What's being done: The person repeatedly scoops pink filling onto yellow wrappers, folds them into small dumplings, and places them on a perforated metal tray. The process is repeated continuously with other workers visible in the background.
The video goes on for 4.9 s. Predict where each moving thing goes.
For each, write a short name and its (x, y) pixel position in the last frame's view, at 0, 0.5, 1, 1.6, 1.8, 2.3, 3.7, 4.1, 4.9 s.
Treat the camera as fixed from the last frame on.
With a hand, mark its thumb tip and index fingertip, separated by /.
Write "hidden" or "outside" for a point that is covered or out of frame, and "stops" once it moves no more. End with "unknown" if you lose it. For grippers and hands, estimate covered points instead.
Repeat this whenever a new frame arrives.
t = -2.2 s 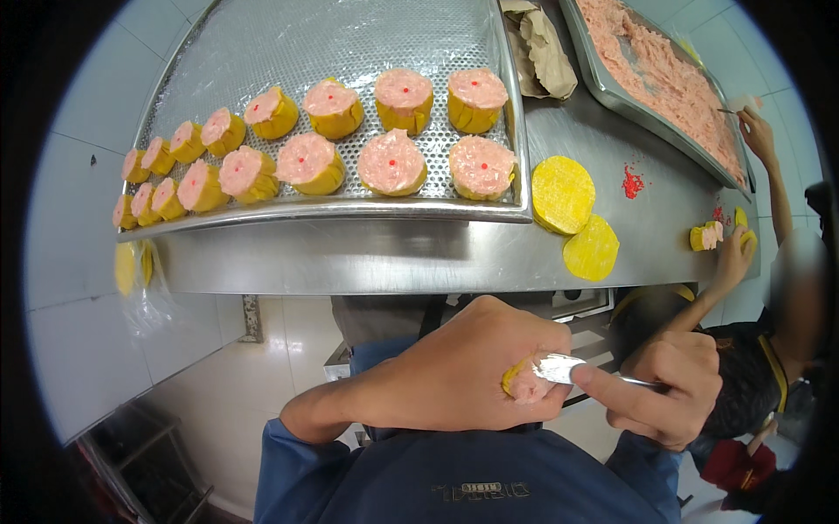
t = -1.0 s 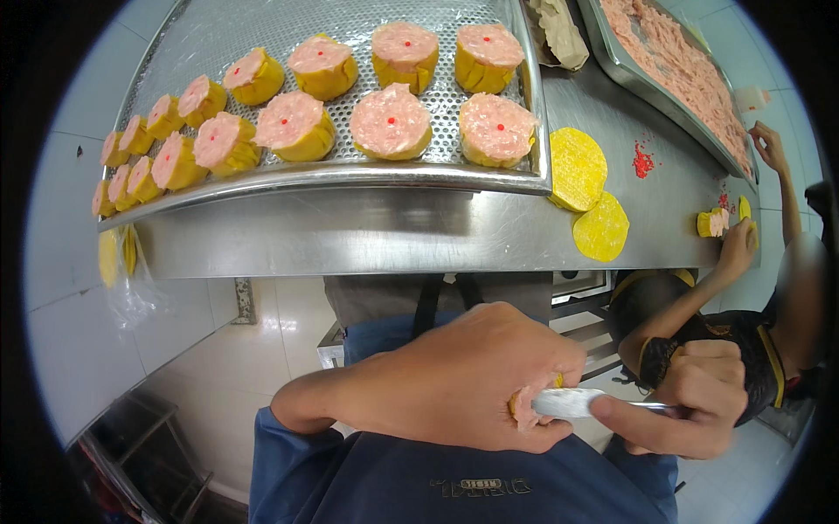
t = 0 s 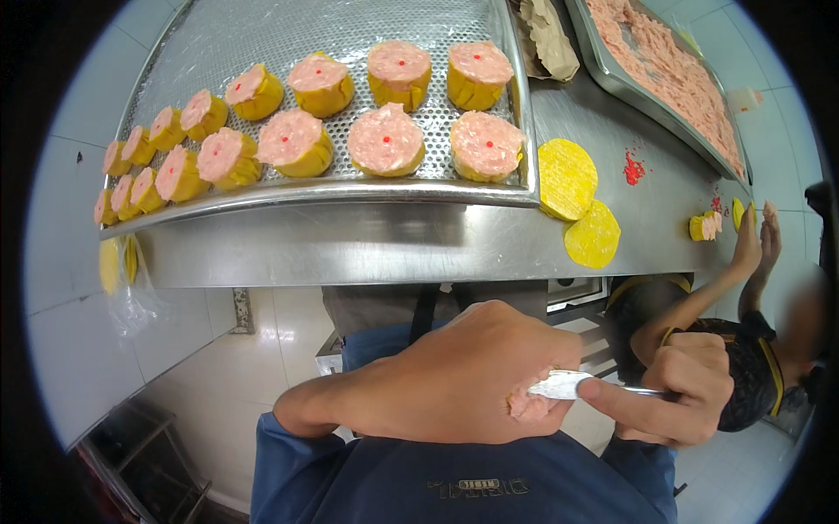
metal spreading knife: (590, 386) (590, 394) (604, 383) (603, 388) (596, 383) (593, 385) (609, 392) (609, 379) (611, 388)
left hand: (560, 408)/(547, 381) (558, 412)/(545, 379) (561, 423)/(548, 383) (563, 417)/(526, 387) (573, 413)/(541, 385) (570, 421)/(537, 388) (567, 430)/(552, 393) (565, 425)/(534, 385) (567, 429)/(559, 377)
right hand: (606, 418)/(600, 396) (597, 432)/(591, 400) (606, 425)/(605, 397) (608, 431)/(606, 403) (597, 426)/(596, 396) (598, 423)/(595, 399) (611, 429)/(612, 402) (609, 431)/(614, 391) (615, 440)/(618, 399)

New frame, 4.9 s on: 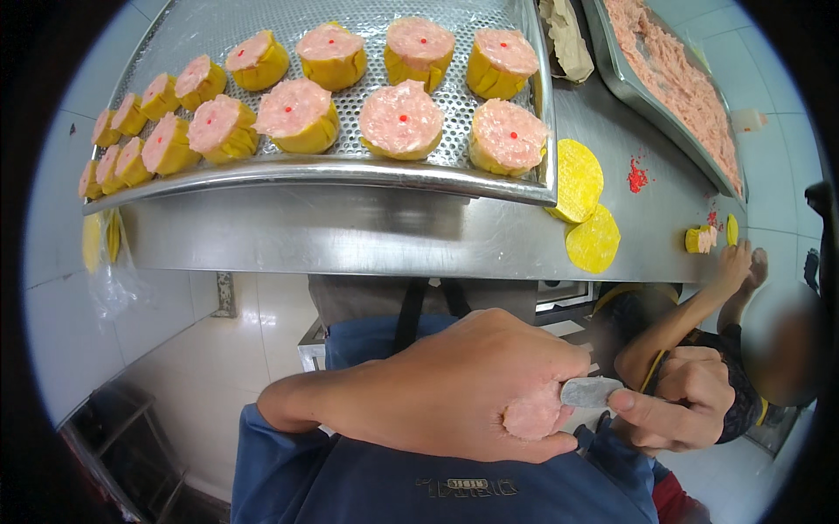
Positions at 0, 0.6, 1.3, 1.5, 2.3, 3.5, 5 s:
metal spreading knife: (606, 394) (604, 387) (603, 401) (595, 392) (592, 404) (603, 393) (611, 391)
left hand: (563, 434)/(558, 382) (569, 427)/(530, 390) (568, 446)/(546, 409) (566, 437)/(547, 401) (568, 442)/(550, 408) (572, 433)/(542, 391) (560, 452)/(547, 404)

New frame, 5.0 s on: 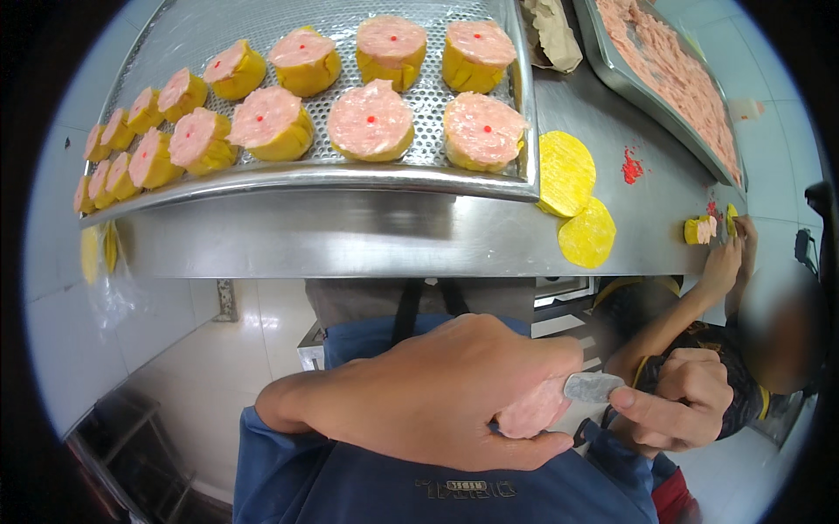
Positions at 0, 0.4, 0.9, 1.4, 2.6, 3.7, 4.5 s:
metal spreading knife: (608, 389) (603, 381) (637, 219) (654, 248) (600, 191) (595, 182) (685, 254)
yellow dumpling with pink filling: (531, 410) (537, 403) (475, 376) (491, 355) (383, 190) (461, 15) outside
left hand: (555, 453)/(541, 404) (570, 433)/(545, 390) (515, 392)/(551, 336) (536, 374)/(546, 348) (417, 251)/(449, 127) (456, 32)/outside (651, 238)/(674, 201)
right hand: (609, 444)/(618, 404) (606, 425)/(609, 395) (655, 253)/(658, 225) (667, 286)/(668, 258) (617, 231)/(613, 205) (611, 222)/(614, 197) (676, 266)/(690, 265)

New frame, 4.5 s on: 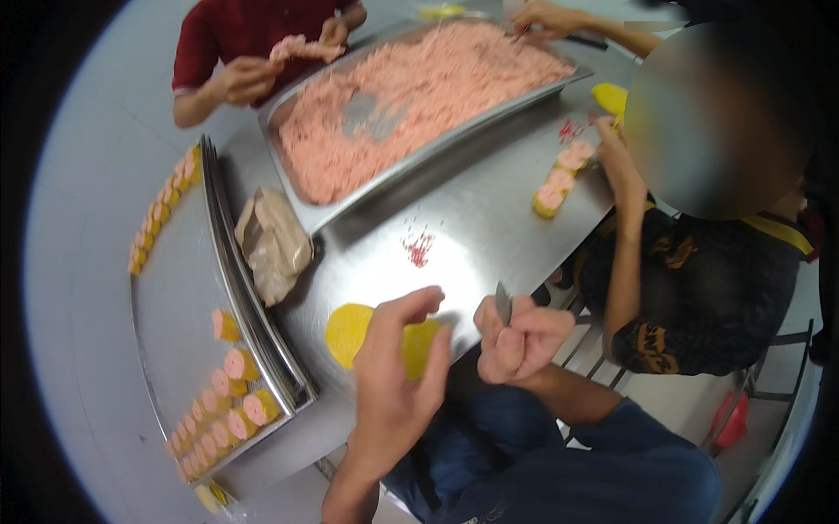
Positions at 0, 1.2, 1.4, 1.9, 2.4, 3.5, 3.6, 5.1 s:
metal spreading knife: (503, 309) (567, 290) (573, 293) (563, 292) (562, 295) hidden hidden (551, 299)
yellow dumpling with red dot: (560, 182) (205, 323) (232, 331) (230, 334) (238, 339) (229, 342) stops
yellow dumpling with red dot: (548, 200) (188, 336) (215, 342) (215, 354) stops
yellow dumpling with red dot: (581, 153) (581, 153) (581, 153) hidden hidden hidden hidden (182, 366)
yellow dumpling with red dot: (569, 164) (569, 164) (569, 164) (569, 164) (569, 164) (569, 164) (569, 164) (169, 375)
left hand: (452, 334)/(436, 295) (208, 340)/(203, 317) (236, 351)/(231, 323) (227, 365)/(215, 322) (240, 346)/(241, 327) (207, 351)/(196, 317) (211, 350)/(197, 311) (191, 374)/(189, 352)
right hand: (499, 329)/(519, 312) (555, 317)/(566, 309) (561, 319)/(569, 306) (552, 320)/(559, 314) (551, 321)/(556, 312) (549, 319)/(559, 313) (544, 321)/(552, 315) (541, 325)/(548, 321)

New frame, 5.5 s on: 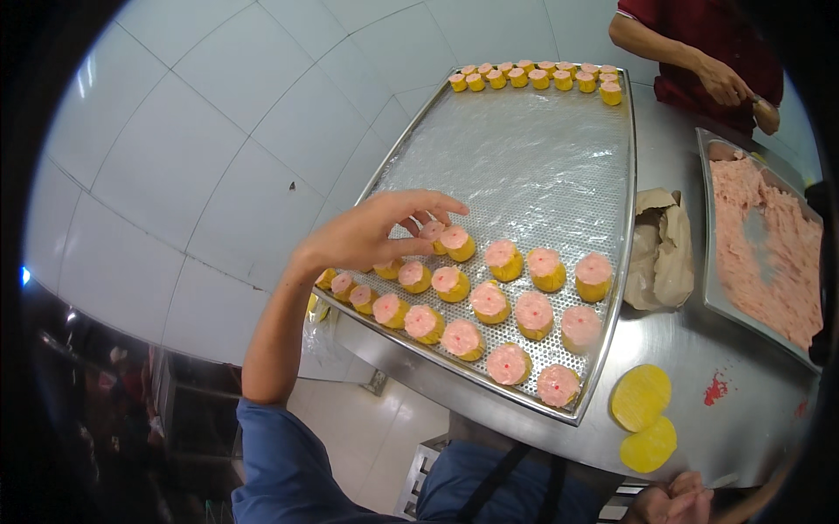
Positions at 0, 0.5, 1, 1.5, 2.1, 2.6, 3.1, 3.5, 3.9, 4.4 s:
metal spreading knife: (716, 481) (718, 482) (715, 483) (716, 481) (715, 470) (715, 462) (716, 454) (764, 344) (794, 271) (794, 267)
round yellow dumpling wrapper: (648, 443) (648, 443) (648, 443) (648, 443) (648, 443) (648, 443) (654, 438) (623, 465) (610, 448) (619, 446)
left hand: (434, 245)/(465, 215) (446, 249)/(469, 221) (464, 260)/(486, 242) (436, 247)/(442, 235) (442, 254)/(457, 237) (580, 492)/(614, 470) (634, 464)/(646, 453) (619, 455)/(626, 438) (616, 442)/(626, 434) (629, 442)/(641, 433)
right hand: (697, 493)/(701, 495) (698, 493)/(700, 496) (690, 499)/(698, 495) (696, 492)/(700, 493) (694, 482)/(702, 482) (692, 483)/(708, 481) (692, 479)/(708, 473) (770, 389)/(773, 371) (804, 280)/(803, 275) (800, 270)/(797, 266)

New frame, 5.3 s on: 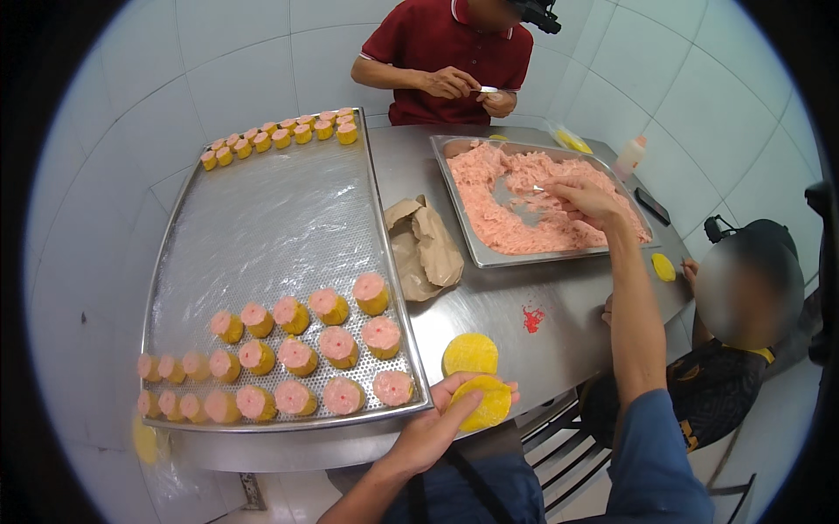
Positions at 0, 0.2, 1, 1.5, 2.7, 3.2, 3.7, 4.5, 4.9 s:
metal spreading knife: (541, 189) (562, 202) (542, 434) (547, 475) (481, 482) (433, 498) (487, 482) (498, 483) (516, 492)
round yellow dumpling wrapper: (481, 402) (486, 406) (491, 436) (488, 492) outside outside (432, 516) (468, 500) (463, 508)
left hand: (477, 391)/(494, 382) (484, 390)/(507, 377) (478, 427)/(497, 393) (510, 505)/(498, 472) outside outside (458, 523)/(443, 500) (493, 506)/(467, 492) (495, 516)/(469, 499)
right hand: (550, 190)/(539, 192) (571, 207)/(556, 203) (575, 444)/(538, 434) (573, 486)/(537, 479) (511, 475)/(502, 475) (451, 495)/(447, 490) (476, 512)/(471, 493) (544, 487)/(496, 481) (540, 493)/(505, 498)

